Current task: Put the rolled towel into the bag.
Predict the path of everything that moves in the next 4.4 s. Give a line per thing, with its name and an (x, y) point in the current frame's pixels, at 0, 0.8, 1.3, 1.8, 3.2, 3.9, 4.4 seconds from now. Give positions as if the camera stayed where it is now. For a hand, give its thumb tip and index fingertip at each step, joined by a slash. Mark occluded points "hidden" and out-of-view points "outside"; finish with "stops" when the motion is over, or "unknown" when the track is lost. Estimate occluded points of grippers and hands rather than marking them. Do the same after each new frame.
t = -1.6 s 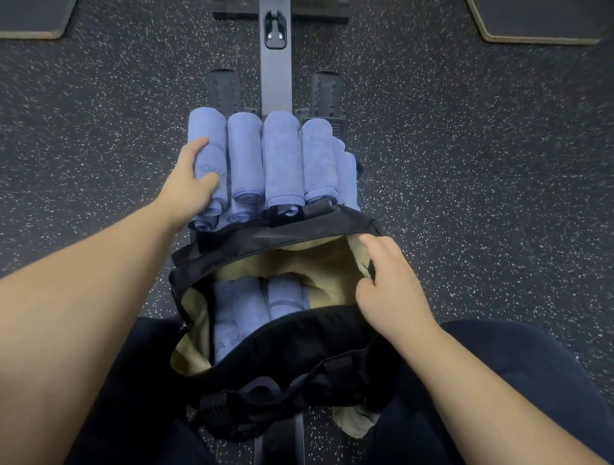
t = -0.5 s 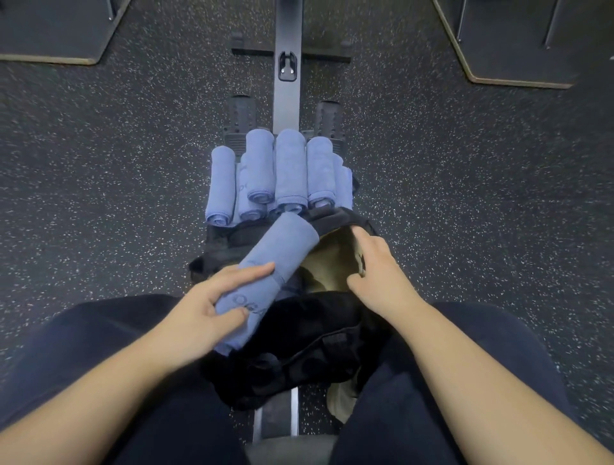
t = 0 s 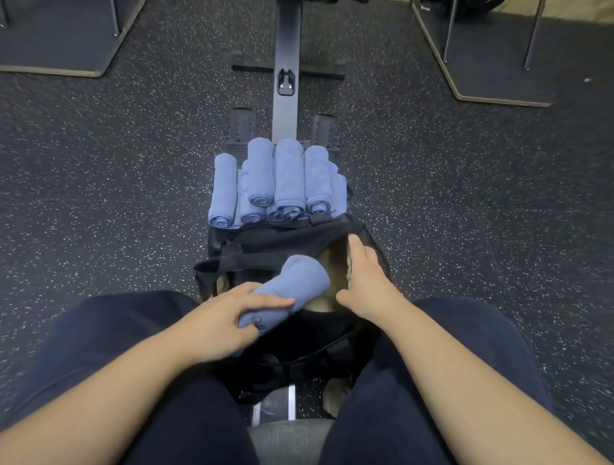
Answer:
black duffel bag: (293, 312) (292, 309) (288, 304) stops
rolled blue towel: (283, 295) (301, 291) (317, 290) (330, 284) (310, 292) (300, 308) (275, 314)
left hand: (258, 330)/(297, 300) (294, 310)/(311, 276) (325, 302)/(316, 269) (337, 311)/(328, 276) (327, 321)/(325, 311) (312, 331)/(308, 328) (291, 329)/(283, 326)
right hand: (341, 292)/(346, 235) (348, 300)/(337, 242) (351, 300)/(341, 244) (350, 299)/(343, 239) (369, 299)/(347, 248) (391, 297)/(369, 249) (383, 300)/(357, 251)

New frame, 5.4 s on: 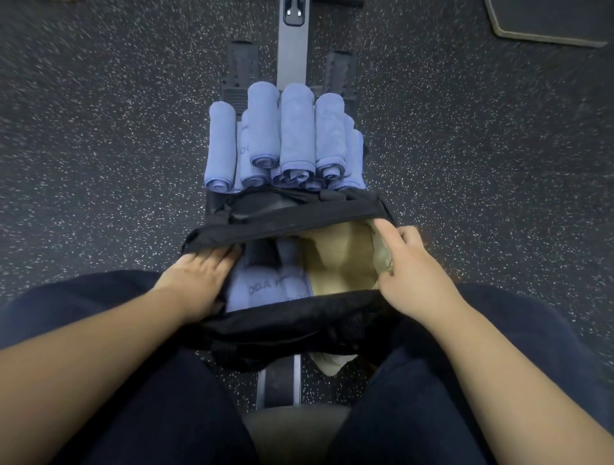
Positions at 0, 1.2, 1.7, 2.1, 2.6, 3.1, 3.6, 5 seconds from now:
black duffel bag: (293, 280) (309, 279) (308, 276) (310, 270) (307, 266) (306, 267) (303, 277) (308, 282)
rolled blue towel: (264, 125) (264, 125) (264, 125) (264, 125) (263, 122) (256, 107) (254, 144) (321, 270)
left hand: (228, 299)/(238, 238) (278, 318)/(288, 280) (315, 266)/(333, 252) (277, 155)/(271, 119) (275, 140)/(273, 112) (266, 140)/(271, 106) (263, 197)/(232, 101) (307, 292)/(351, 274)
right hand: (390, 270)/(369, 217) (413, 267)/(392, 214) (405, 257)/(387, 204) (400, 249)/(387, 196) (402, 249)/(386, 197) (403, 249)/(384, 199) (398, 252)/(384, 198) (393, 256)/(379, 203)

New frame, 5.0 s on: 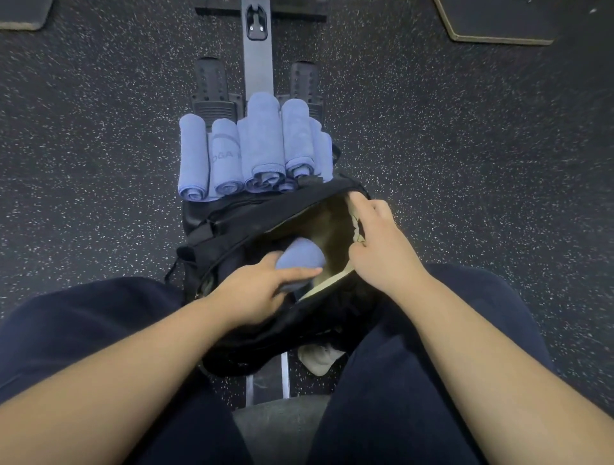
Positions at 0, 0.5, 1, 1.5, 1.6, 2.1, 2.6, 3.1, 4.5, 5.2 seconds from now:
black duffel bag: (283, 276) (278, 266) (277, 259) (275, 259) (276, 257) (281, 257) (281, 261) (284, 273) (280, 264) (280, 262)
rolled blue towel: (296, 264) (320, 248) (318, 251) (319, 256) (319, 257) (319, 272) (321, 268) stops
rolled blue towel: (266, 139) (266, 139) (266, 139) (266, 139) (266, 139) (266, 139) (266, 139) (266, 139) (238, 150) (248, 156)
left hand: (284, 288)/(324, 265) (334, 259)/(332, 221) (340, 264)/(321, 227) (328, 271)/(324, 232) (324, 272)/(323, 233) (328, 246)/(322, 225) (304, 282)/(336, 259) (302, 235)/(318, 223) (246, 169)/(238, 132) (245, 151)/(250, 128)

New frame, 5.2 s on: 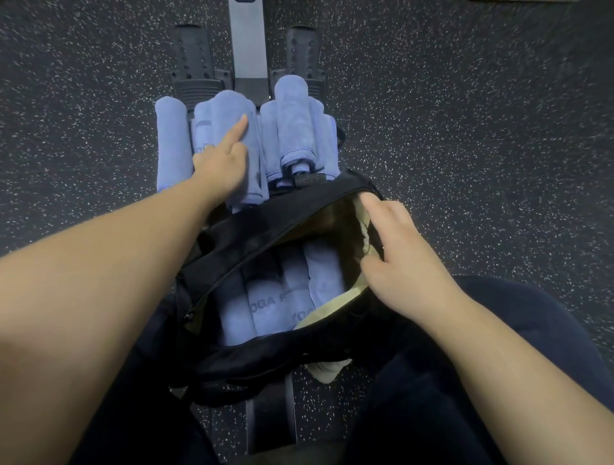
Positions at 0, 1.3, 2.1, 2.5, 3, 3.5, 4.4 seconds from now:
black duffel bag: (278, 286) (280, 308) (277, 292) (276, 293) (279, 293) (278, 293) (278, 287)
rolled blue towel: (237, 149) (284, 280) (319, 273) (321, 267) (324, 271) (327, 267) (339, 256)
left hand: (233, 143)/(239, 114) (307, 284)/(296, 208) (312, 286)/(329, 241) (325, 270)/(328, 236) (324, 299)/(330, 248) (338, 275)/(335, 223) (358, 281)/(335, 239)
right hand: (369, 254)/(347, 195) (376, 263)/(344, 214) (374, 259)/(354, 203) (372, 260)/(353, 200) (374, 264)/(352, 202) (382, 266)/(353, 211) (385, 261)/(356, 206)

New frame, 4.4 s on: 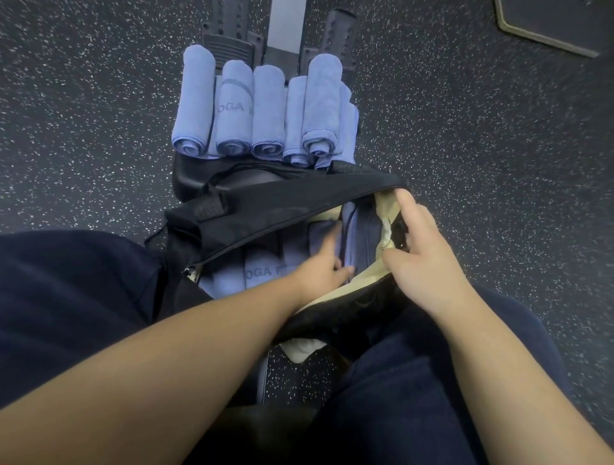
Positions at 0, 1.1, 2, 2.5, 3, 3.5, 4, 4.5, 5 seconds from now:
black duffel bag: (283, 254) (290, 249) (308, 282) (306, 286) (302, 278) (288, 261) (260, 247) (258, 237) (256, 235)
rolled blue towel: (341, 240) (351, 250) (381, 252) (381, 252) (381, 252) (381, 252) hidden hidden hidden
rolled blue towel: (322, 105) (322, 105) (322, 105) (322, 105) (322, 105) (322, 105) (322, 105) (322, 102) (310, 98)
left hand: (352, 268)/(337, 224) (350, 276)/(368, 254) (198, 271)/(215, 232) (155, 270)/(185, 184) (185, 264)/(217, 188) (199, 254)/(229, 175) (189, 232)/(216, 159) (188, 227)/(211, 157) (186, 225)/(212, 156)
right hand: (389, 249)/(374, 191) (392, 252)/(388, 188) (438, 260)/(431, 219) (453, 282)/(451, 263) (430, 269)/(428, 258) (393, 269)/(406, 224) (303, 154)/(300, 143) (304, 102)/(354, 91) (298, 103)/(336, 64)

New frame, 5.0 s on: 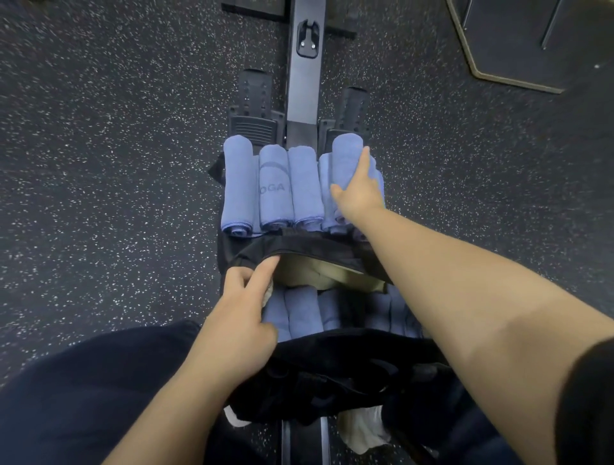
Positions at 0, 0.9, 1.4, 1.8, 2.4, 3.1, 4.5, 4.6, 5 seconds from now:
black duffel bag: (331, 326) (348, 344) (349, 343) (345, 346) (339, 347) (333, 344) (329, 325) stops
rolled blue towel: (346, 175) (342, 251) (298, 320) (255, 319) (246, 327) (267, 316) stops
pair of rolled blue towels: (331, 192) (331, 192) (331, 192) (331, 192) (331, 192) (331, 192) (352, 192) (354, 192) (361, 202)
left hand: (259, 321)/(279, 251) (253, 325)/(279, 256) (238, 333)/(258, 251) (231, 343)/(257, 261) (228, 345)/(255, 263) (232, 330)/(257, 253) (242, 323)/(267, 254) stops
right hand: (336, 180)/(367, 145) (318, 275)/(378, 233) (283, 352)/(317, 305) (243, 343)/(268, 313) (236, 355)/(241, 326) (343, 244)/(340, 235) (326, 203)/(354, 189) (331, 205)/(357, 190) (331, 225)/(363, 200)

